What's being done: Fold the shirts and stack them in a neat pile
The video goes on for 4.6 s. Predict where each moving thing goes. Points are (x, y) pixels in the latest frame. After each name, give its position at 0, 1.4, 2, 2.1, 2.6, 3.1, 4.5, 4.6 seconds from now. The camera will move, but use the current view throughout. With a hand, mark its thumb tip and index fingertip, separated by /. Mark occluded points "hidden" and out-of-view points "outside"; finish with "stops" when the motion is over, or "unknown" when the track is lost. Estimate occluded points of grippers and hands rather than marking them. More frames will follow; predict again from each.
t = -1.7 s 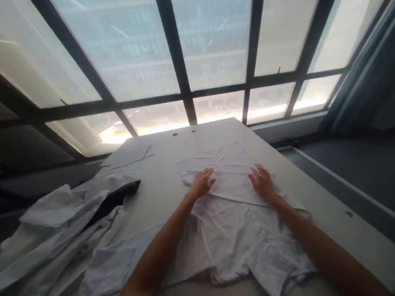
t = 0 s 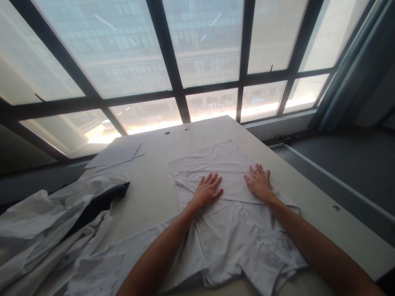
right hand: (247, 175)/(251, 166) (253, 172)/(257, 165) (242, 177)/(243, 169) (242, 177)/(244, 168) (230, 163)/(233, 156) (226, 148)/(232, 143) (226, 182)/(226, 173) (230, 183)/(231, 173)

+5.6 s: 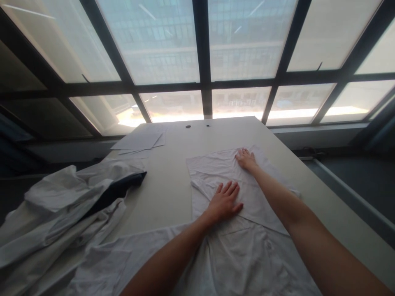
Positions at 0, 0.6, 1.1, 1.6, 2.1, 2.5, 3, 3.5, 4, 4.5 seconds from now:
right hand: (237, 155)/(239, 150) (231, 158)/(229, 153) (243, 199)/(243, 186) (287, 202)/(286, 190) (303, 199)/(302, 186) (277, 208)/(279, 194) (280, 208)/(280, 194) (279, 208)/(280, 194) (280, 208)/(279, 194) (288, 204)/(290, 193)

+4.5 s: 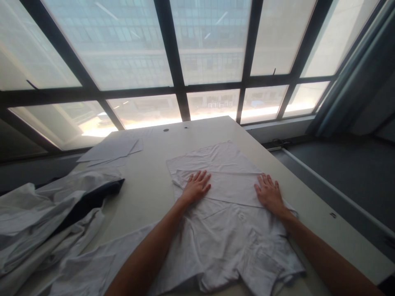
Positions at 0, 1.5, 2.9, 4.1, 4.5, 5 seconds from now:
right hand: (256, 185)/(258, 176) (250, 189)/(248, 179) (250, 188)/(248, 179) (250, 188)/(248, 179) (251, 191)/(247, 181) (246, 190)/(240, 180)

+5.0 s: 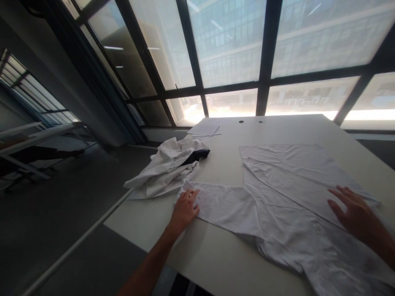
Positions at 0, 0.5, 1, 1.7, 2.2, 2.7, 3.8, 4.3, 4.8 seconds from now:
white long-sleeved shirt: (293, 209) (298, 208) (305, 209) (307, 210) (308, 209) (304, 210) (299, 210) (299, 208) (307, 210)
left hand: (195, 205)/(200, 191) (218, 185)/(218, 176) (264, 192)/(268, 184) (244, 189)/(252, 188) (246, 188)/(252, 181) (248, 187)/(250, 182) (246, 187)/(248, 185) (245, 186)/(247, 182) (257, 204)/(266, 203)
right hand: (329, 202)/(324, 187) (263, 196)/(256, 192) (293, 184)/(291, 187) (354, 140)/(351, 138) (353, 131)/(354, 132) (346, 148)/(347, 148) (347, 157)/(344, 156) (306, 187)/(311, 178) unknown

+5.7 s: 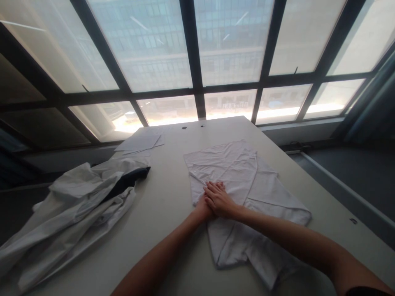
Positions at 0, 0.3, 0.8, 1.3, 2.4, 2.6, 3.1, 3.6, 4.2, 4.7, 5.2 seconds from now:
left hand: (224, 203)/(228, 190) (228, 204)/(227, 187) (228, 207)/(231, 193) (240, 248)/(247, 223) (227, 208)/(229, 194) stops
right hand: (206, 199)/(204, 187) (219, 184)/(219, 174) (238, 166)/(240, 158) (238, 165)/(242, 158) (240, 163)/(243, 157) (240, 163)/(243, 156) (237, 164)/(238, 157) stops

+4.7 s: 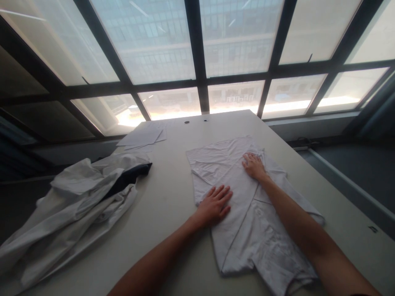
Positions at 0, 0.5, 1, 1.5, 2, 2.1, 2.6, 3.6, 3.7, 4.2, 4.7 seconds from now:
right hand: (243, 162)/(244, 155) (244, 162)/(244, 155) (248, 159)/(254, 152) (248, 160)/(253, 155) (249, 160)/(252, 155) (249, 160)/(252, 155) (249, 160)/(252, 155) (249, 160)/(252, 155) (249, 160)/(252, 155) (241, 163)/(240, 156) (243, 162)/(246, 155)

